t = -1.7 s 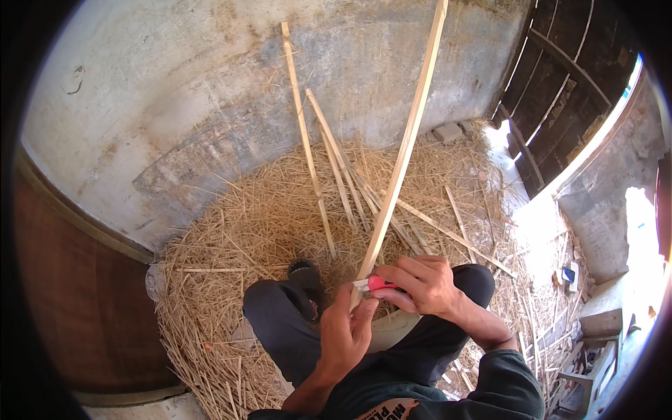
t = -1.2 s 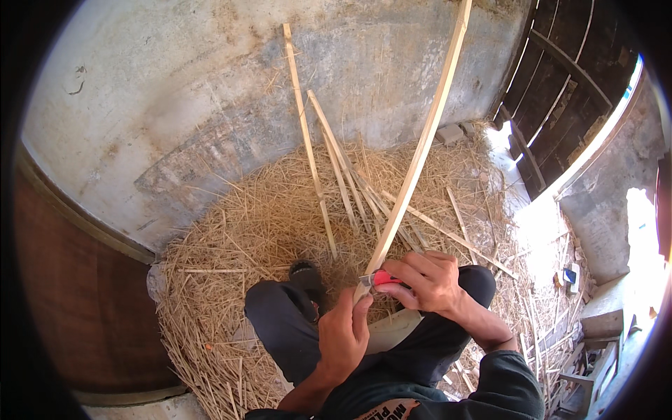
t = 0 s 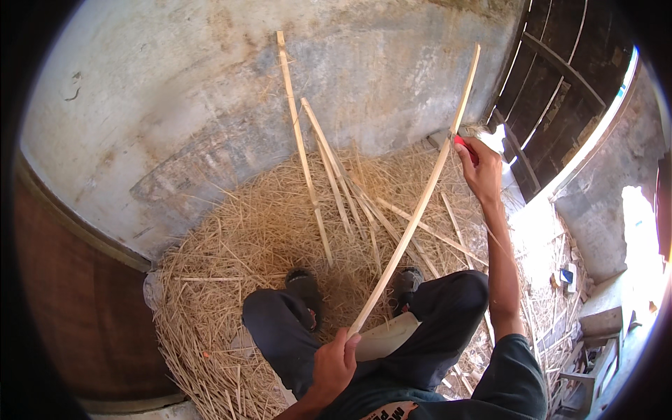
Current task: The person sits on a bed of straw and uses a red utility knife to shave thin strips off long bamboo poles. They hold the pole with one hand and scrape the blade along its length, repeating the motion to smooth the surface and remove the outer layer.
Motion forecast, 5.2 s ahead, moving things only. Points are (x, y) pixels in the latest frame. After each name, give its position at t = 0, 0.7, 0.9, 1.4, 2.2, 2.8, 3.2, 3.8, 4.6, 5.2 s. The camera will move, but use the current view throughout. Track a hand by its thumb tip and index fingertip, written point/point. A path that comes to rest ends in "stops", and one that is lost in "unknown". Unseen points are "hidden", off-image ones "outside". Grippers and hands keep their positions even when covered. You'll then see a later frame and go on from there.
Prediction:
long bamboo strip: (426, 197) (426, 187) (417, 185) (425, 193) (425, 143) (443, 147) (403, 138) (393, 141) (385, 136) (375, 134)
red utility knife: (463, 146) (463, 162) (463, 169) (474, 147) (458, 165) (441, 204) (399, 249) (380, 269) (375, 264) (372, 260)
left hand: (358, 336)/(351, 337) (349, 320)/(348, 318) (344, 316)/(340, 312) (342, 321)/(335, 316) (353, 280)/(352, 278) (375, 276)/(365, 274) (382, 281)/(361, 277) (387, 278)/(363, 275) (367, 271)/(363, 279) (363, 269)/(361, 275)
right hand: (458, 145)/(461, 141) (455, 160)/(456, 159) (450, 166)/(453, 153) (462, 145)/(462, 140) (437, 165)/(432, 145) (413, 210)/(403, 174) (389, 262)/(393, 237) (377, 275)/(378, 255) (372, 270)/(377, 250) (369, 268)/(374, 248)

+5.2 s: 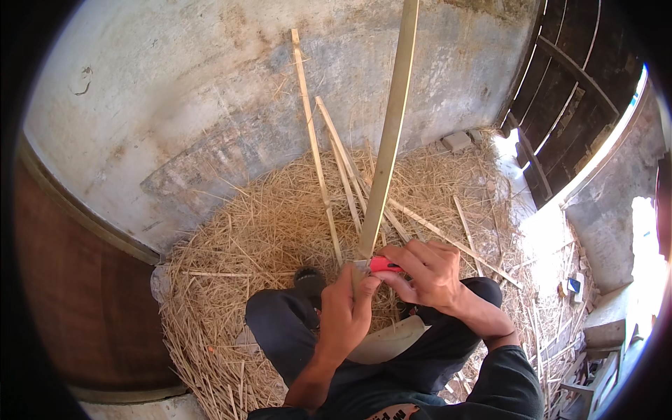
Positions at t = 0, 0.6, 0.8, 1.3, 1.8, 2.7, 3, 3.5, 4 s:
long bamboo strip: (391, 136) (407, 148) (407, 144) (406, 141) (419, 140) (436, 164) (407, 151) (404, 145) (407, 145)
red utility knife: (383, 265) (425, 233) (402, 271) (390, 280) (390, 281) (490, 165) (434, 229) (394, 280) (394, 282)
left hand: (374, 273)/(371, 278) (375, 292)/(368, 292) (382, 293)/(371, 285) (404, 305)/(370, 287) (400, 294)/(367, 287) (385, 316)/(376, 320) (382, 303)/(363, 311) (395, 301)/(367, 299) (400, 300)/(371, 295)
right hand: (380, 273)/(386, 252) (410, 243)/(415, 227) (392, 281)/(395, 262) (386, 287)/(387, 269) (386, 286)/(390, 264) (480, 162)/(480, 158) (420, 236)/(423, 223) (388, 287)/(391, 268) (391, 290)/(391, 270)

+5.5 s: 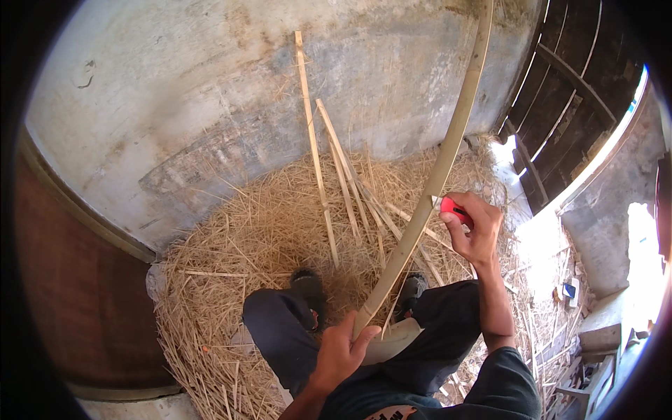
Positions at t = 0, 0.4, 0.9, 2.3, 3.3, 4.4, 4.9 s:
long bamboo strip: (438, 178) (429, 192) (429, 200) (402, 180) (312, 164) (401, 154) (412, 154)
red utility knife: (453, 208) (452, 187) (469, 147) (454, 147) (535, 140) (392, 290) (386, 292)
left hand: (370, 327)/(362, 324) (369, 334)/(353, 331) (366, 341)/(355, 342) (353, 324)/(339, 324) (312, 315)/(314, 322) (381, 307)/(366, 304) (381, 302)/(366, 300)
right hand: (439, 211)/(445, 199) (445, 189)/(449, 179) (461, 147)/(464, 142) (440, 136)/(432, 133) (521, 127)/(519, 121) (385, 302)/(386, 279) (381, 302)/(381, 278)

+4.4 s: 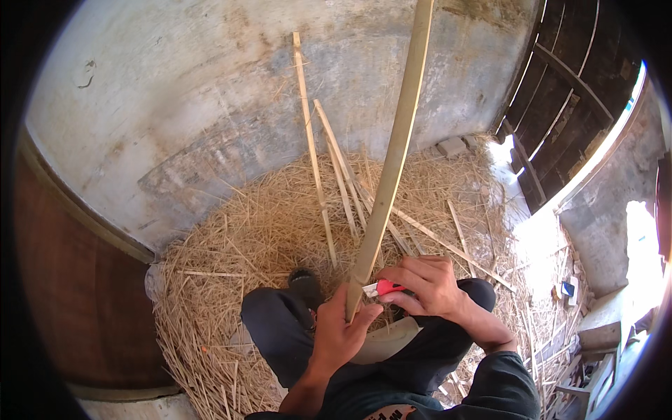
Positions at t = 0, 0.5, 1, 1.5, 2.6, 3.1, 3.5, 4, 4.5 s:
long bamboo strip: (397, 152) (407, 153) (415, 151) (426, 173) (416, 196) (397, 209) (408, 168) (404, 164) (401, 161)
red utility knife: (388, 287) (383, 289) (393, 275) (445, 200) (455, 145) (469, 185) (435, 211) (386, 292) (383, 289)
left hand: (378, 304)/(364, 301) (378, 299)/(364, 297) (375, 300)/(364, 300) (369, 322)/(362, 319) (362, 339)/(353, 345) (351, 338)/(342, 345) (358, 312)/(355, 329) (377, 308)/(377, 305) (372, 304)/(368, 298)
right hand: (382, 298)/(383, 276) (378, 299)/(378, 275) (386, 280)/(391, 260) (433, 204)/(438, 192) (449, 143)/(452, 137) (460, 185)/(465, 186) (427, 219)/(428, 213) (381, 304)/(384, 280) (378, 299)/(381, 277)

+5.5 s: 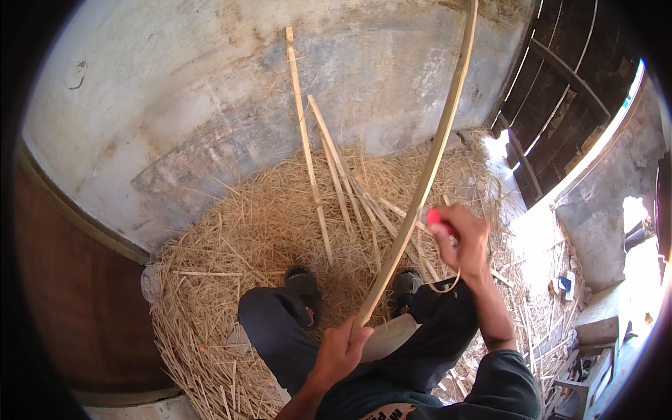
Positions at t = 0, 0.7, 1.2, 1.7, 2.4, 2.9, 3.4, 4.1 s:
long bamboo strip: (426, 181) (428, 203) (411, 190) (398, 161) (414, 159) (415, 159) (428, 184) (424, 203)
red utility knife: (438, 222) (484, 126) (455, 167) (391, 282) (388, 282) (391, 276) (437, 221) (464, 161)
left hand: (366, 327)/(361, 331) (358, 352)/(350, 357) (350, 335)/(350, 353) (371, 300)/(361, 305) (376, 302)/(362, 305) (374, 306)/(357, 309) (368, 327)/(359, 325) (360, 347)/(348, 349)
right hand: (427, 224)/(434, 210) (481, 126)/(481, 124) (455, 159)/(446, 162) (385, 293)/(388, 271) (382, 294)/(386, 273) (384, 286)/(391, 264) (425, 225)/(432, 211) (456, 161)/(460, 154)

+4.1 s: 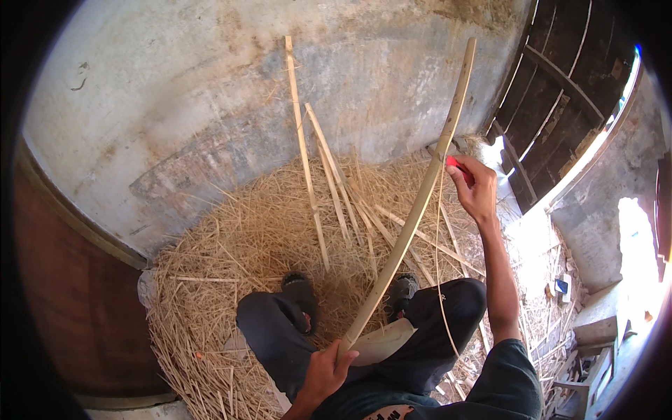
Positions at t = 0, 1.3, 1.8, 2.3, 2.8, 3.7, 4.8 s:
long bamboo strip: (419, 208) (393, 207) (414, 181) (420, 188) (435, 174) (405, 152) (397, 156)
red utility knife: (457, 166) (472, 169) (444, 188) (452, 179) (461, 182) (384, 280) (394, 243)
left hand: (357, 350)/(345, 353) (347, 350)/(340, 354) (350, 328)/(349, 338) (354, 315)/(343, 313) (362, 309)/(356, 315) (369, 293)/(357, 294) (364, 299)/(349, 302)
right hand: (449, 166)/(453, 159) (467, 168)/(469, 166) (420, 187)/(418, 175) (424, 178)/(429, 159) (455, 170)/(448, 154) (377, 292)/(382, 267) (398, 236)/(404, 221)

